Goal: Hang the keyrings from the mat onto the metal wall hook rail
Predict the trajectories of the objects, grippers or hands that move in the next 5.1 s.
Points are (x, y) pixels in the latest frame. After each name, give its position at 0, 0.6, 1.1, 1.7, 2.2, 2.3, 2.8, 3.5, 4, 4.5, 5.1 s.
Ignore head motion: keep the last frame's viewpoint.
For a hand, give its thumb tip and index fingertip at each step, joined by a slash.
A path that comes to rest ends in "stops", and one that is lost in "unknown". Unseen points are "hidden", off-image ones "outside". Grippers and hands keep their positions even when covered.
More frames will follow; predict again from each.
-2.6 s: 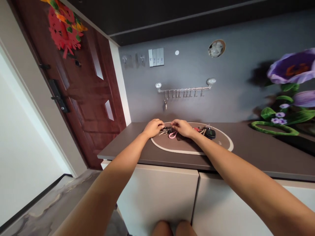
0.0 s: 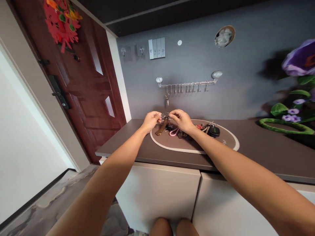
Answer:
keyring with brown leather strap: (162, 125) (165, 125) (164, 124) (170, 113) (169, 102) (169, 101) (168, 103) (171, 104) stops
left hand: (162, 114)/(162, 117) (166, 116)/(167, 115) (166, 114)/(166, 116) (163, 115)/(165, 117) (163, 117)/(165, 120) (163, 117)/(165, 120) (163, 118)/(165, 120) (161, 117)/(163, 120) (162, 120)/(164, 121) (164, 123)/(164, 124) (164, 124)/(164, 126)
right hand: (170, 115)/(169, 116) (171, 114)/(171, 116) (169, 115)/(170, 117) (174, 104)/(175, 106) (175, 93)/(174, 93) (175, 93)/(174, 92) (174, 94)/(173, 94) (175, 98)/(174, 98) (172, 111)/(171, 111) (173, 123)/(171, 123) (171, 125)/(170, 126)

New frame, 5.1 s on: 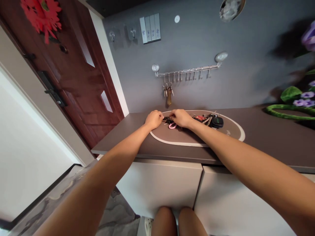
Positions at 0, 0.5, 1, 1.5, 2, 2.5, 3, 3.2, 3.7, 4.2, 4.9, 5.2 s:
keyring with round black-headed key: (166, 121) (164, 118) (165, 115) (164, 114) (168, 111) (173, 90) (173, 85) (174, 85) (174, 88) stops
left hand: (163, 116)/(163, 119) (163, 112)/(164, 114) (163, 109)/(164, 111) (163, 108)/(165, 110) (165, 110)/(167, 112) (166, 112)/(168, 115) (166, 112)/(168, 115) (166, 112)/(168, 115) (166, 112)/(168, 115) (165, 113)/(168, 115) (169, 122)/(172, 120) (169, 122)/(172, 120)
right hand: (171, 118)/(169, 119) (170, 117)/(168, 116) (167, 113)/(165, 113) (167, 110)/(166, 112) (171, 107)/(170, 109) (176, 88)/(176, 89) (177, 81)/(176, 81) (178, 82)/(176, 82) (177, 86)/(176, 86) (179, 91)/(179, 89) (175, 115)/(173, 116) (174, 116)/(172, 117)

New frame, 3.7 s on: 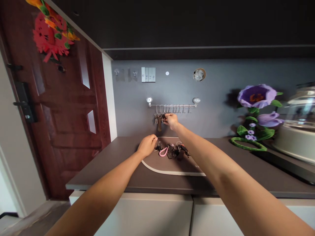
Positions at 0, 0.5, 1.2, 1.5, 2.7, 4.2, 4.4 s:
keyring with dark black keys: (158, 147) (158, 147) (158, 147) (158, 147) (157, 141) (159, 141) (160, 140)
left hand: (156, 138)/(157, 141) (155, 140)/(157, 141) (158, 148)/(161, 146) (158, 148)/(161, 147) (155, 136)/(158, 138) (156, 138)/(158, 141) (157, 138)/(159, 141)
right hand: (165, 116)/(165, 115) (167, 120)/(167, 118) (164, 142)/(162, 142) (163, 142)/(161, 144) (160, 142)/(159, 143) (163, 136)/(162, 138) (163, 135)/(162, 137)

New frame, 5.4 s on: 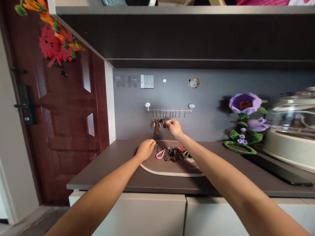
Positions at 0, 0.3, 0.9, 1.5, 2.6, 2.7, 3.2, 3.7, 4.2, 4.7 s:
keyring with small silver key: (157, 148) (157, 148) (157, 148) (157, 148) (157, 148) (157, 148) (157, 146) (160, 142) stops
left hand: (154, 143)/(156, 146) (155, 143)/(156, 147) (154, 143)/(156, 147) (153, 143)/(154, 146) (157, 145)/(157, 147) (156, 145)/(156, 148) (157, 141)/(158, 144) (159, 138)/(159, 138) (161, 137)/(160, 137) (162, 137)/(161, 137)
right hand: (167, 122)/(166, 124) (166, 115)/(165, 116) (166, 116)/(165, 117) (166, 119)/(164, 120) (164, 144)/(162, 145) (164, 144)/(162, 145) (163, 145)/(161, 146) (161, 142)/(160, 138) (162, 140)/(161, 139) (163, 139)/(163, 139)

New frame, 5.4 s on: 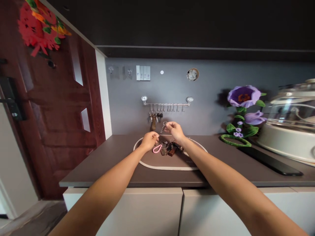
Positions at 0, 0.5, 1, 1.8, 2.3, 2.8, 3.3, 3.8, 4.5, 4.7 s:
keyring with small silver key: (163, 127) (163, 114) (164, 114) (164, 116) stops
keyring with pink loop strap: (157, 149) (157, 149) (157, 149) (157, 149) (157, 149) (157, 149) (158, 143) (157, 138) stops
left hand: (158, 136)/(159, 138) (158, 137)/(160, 139) (158, 137)/(159, 139) (158, 137)/(159, 139) (160, 141)/(161, 140) (163, 146)/(161, 144) (158, 144)/(160, 142) (159, 137)/(160, 138) (158, 133)/(160, 134) (159, 133)/(160, 133)
right hand: (165, 123)/(166, 125) (166, 111)/(166, 111) (166, 112)/(165, 111) (165, 115)/(166, 114) (166, 126)/(165, 124) (167, 138)/(164, 137) (165, 139)/(162, 139) (163, 138)/(161, 138) (164, 132)/(163, 134) (165, 131)/(164, 133)

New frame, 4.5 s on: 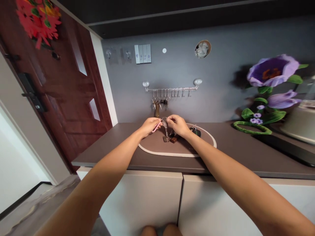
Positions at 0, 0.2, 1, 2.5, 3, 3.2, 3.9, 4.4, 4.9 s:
keyring with pink loop strap: (158, 126) (158, 126) (158, 129) (167, 113) (166, 104) (167, 103) (168, 107) stops
left hand: (161, 120)/(163, 121) (162, 120)/(164, 120) (162, 117)/(161, 119) (161, 122)/(163, 126) (162, 122)/(164, 126) (162, 122)/(164, 126) (163, 122)/(164, 127) (164, 124)/(165, 126) (166, 127)/(167, 127)
right hand: (168, 119)/(167, 121) (168, 118)/(168, 120) (165, 118)/(165, 119) (174, 104)/(174, 104) (175, 100)/(175, 98) (174, 100)/(173, 97) (174, 103)/(174, 102) (174, 105)/(174, 104) (173, 108)/(173, 107)

